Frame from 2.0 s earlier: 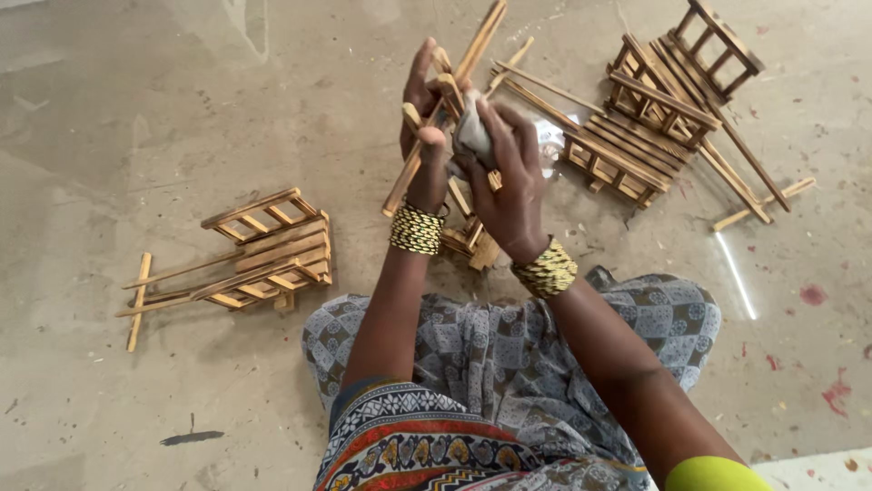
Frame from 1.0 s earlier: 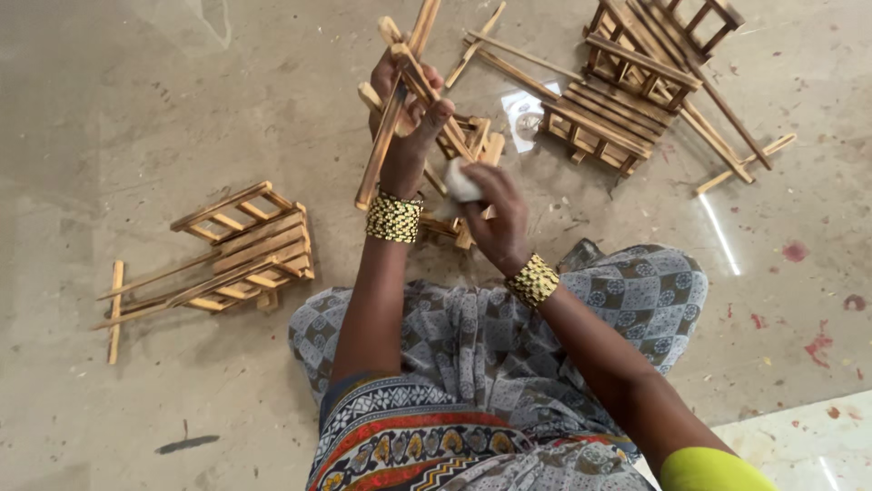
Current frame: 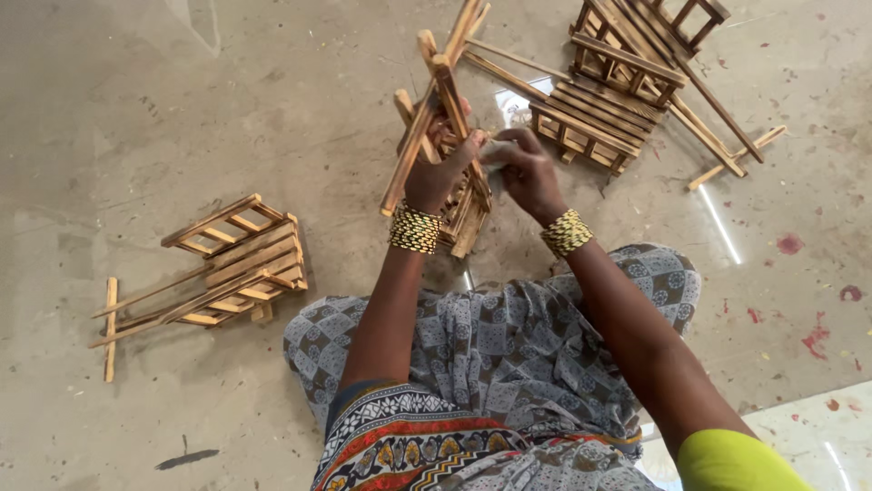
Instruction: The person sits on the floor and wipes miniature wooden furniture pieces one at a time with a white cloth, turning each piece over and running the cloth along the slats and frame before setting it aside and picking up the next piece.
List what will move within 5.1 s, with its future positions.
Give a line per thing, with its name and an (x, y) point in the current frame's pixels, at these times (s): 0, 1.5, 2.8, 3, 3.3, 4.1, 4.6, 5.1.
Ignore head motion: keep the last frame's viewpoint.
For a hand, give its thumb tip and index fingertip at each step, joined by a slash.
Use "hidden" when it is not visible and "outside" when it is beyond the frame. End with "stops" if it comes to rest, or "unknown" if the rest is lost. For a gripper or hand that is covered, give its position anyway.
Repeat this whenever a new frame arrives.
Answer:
miniature wooden cart: (450, 170) (433, 165) (435, 162) (436, 163) (433, 159) (439, 160) stops
white cloth: (492, 157) (469, 148) (448, 199) (445, 218) (481, 163) (473, 186) (488, 161) hidden
left hand: (476, 137)/(455, 102) (448, 109)/(431, 99) (432, 148)/(431, 145) (430, 146)/(426, 142) (431, 152)/(433, 148) stops
right hand: (496, 158)/(483, 156) (467, 160)/(470, 150) (451, 209)/(450, 189) (443, 233)/(439, 217) (490, 173)/(492, 159) (475, 180)/(463, 173) (490, 167)/(491, 154) (448, 235)/(447, 242)

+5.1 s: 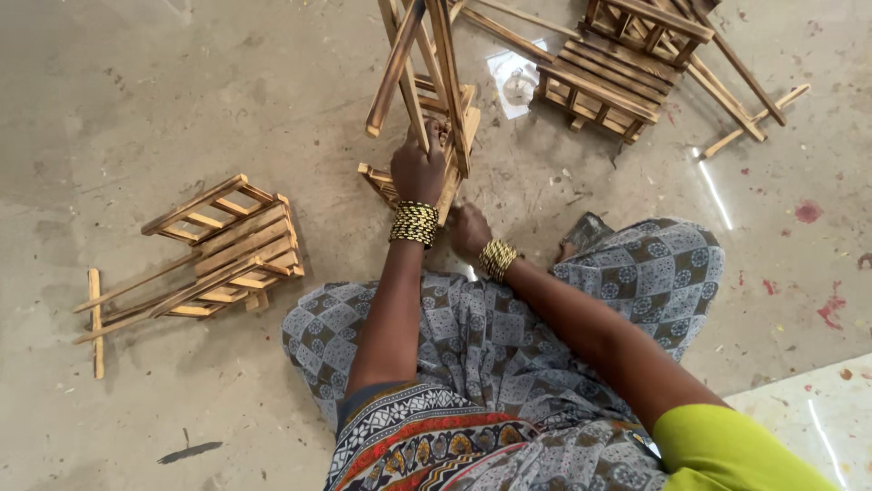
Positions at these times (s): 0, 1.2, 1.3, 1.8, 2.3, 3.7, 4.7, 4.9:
miniature wooden cart: (439, 134) (430, 167) (428, 184) (430, 198) (573, 133) (723, 90) (670, 108) (670, 108)
white cloth: hidden (509, 148) (497, 149) (501, 176) (613, 138) (729, 201) (472, 156) (370, 190)
left hand: (434, 125)/(429, 124) (425, 156)/(425, 159) (418, 174)/(417, 172) (380, 160)/(360, 156) (483, 124)/(460, 101) (641, 104)/(615, 60) (456, 109)/(444, 92) (308, 166)/(289, 153)
right hand: (448, 211)/(446, 219) (507, 153)/(517, 127) (497, 159)/(495, 120) (485, 182)/(482, 147) (587, 132)/(616, 99) (668, 186)/(685, 157) (462, 163)/(459, 150) (359, 201)/(354, 185)

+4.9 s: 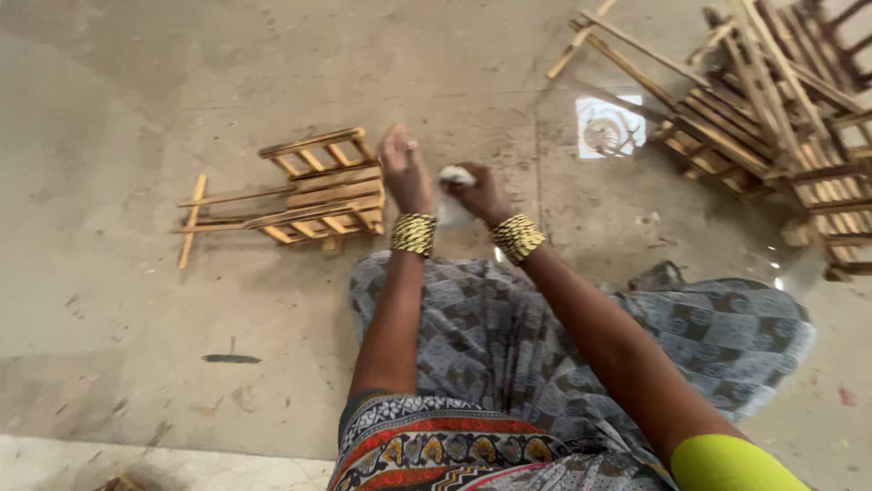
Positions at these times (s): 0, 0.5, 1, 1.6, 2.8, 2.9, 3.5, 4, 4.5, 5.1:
white cloth: (455, 179) (373, 200) (493, 190) (611, 184) (571, 166) (552, 173) (545, 173) (556, 166) (564, 195) (584, 187)
miniature wooden cart: (322, 194) (322, 194) (422, 172) (532, 155) (536, 160) stops
left hand: (409, 140)/(396, 124) (331, 177)/(320, 171) (331, 193)/(348, 200) (500, 161)/(479, 152) (555, 191)/(544, 168) (561, 186)/(548, 163) (525, 165)/(532, 166) (540, 175)/(543, 168) (500, 201)/(499, 187) (501, 197)/(500, 183)
right hand: (442, 185)/(442, 170) (372, 200)/(369, 182) (490, 187)/(487, 166) (610, 186)/(617, 168) (604, 147)/(592, 142) (582, 157)/(568, 154) (553, 186)/(557, 155) (549, 187)/(556, 163) (570, 204)/(572, 181) (600, 211)/(592, 185)

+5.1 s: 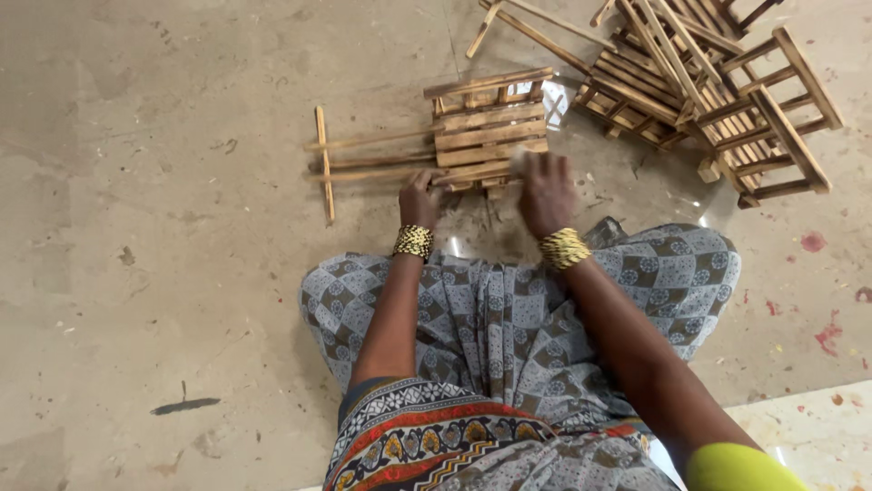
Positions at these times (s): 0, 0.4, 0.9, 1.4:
white cloth: (520, 161) (445, 174) (542, 152) (537, 155)
right hand: (539, 182)/(527, 158) (449, 196)/(446, 174) (543, 168)/(536, 149) (543, 169)/(536, 150)

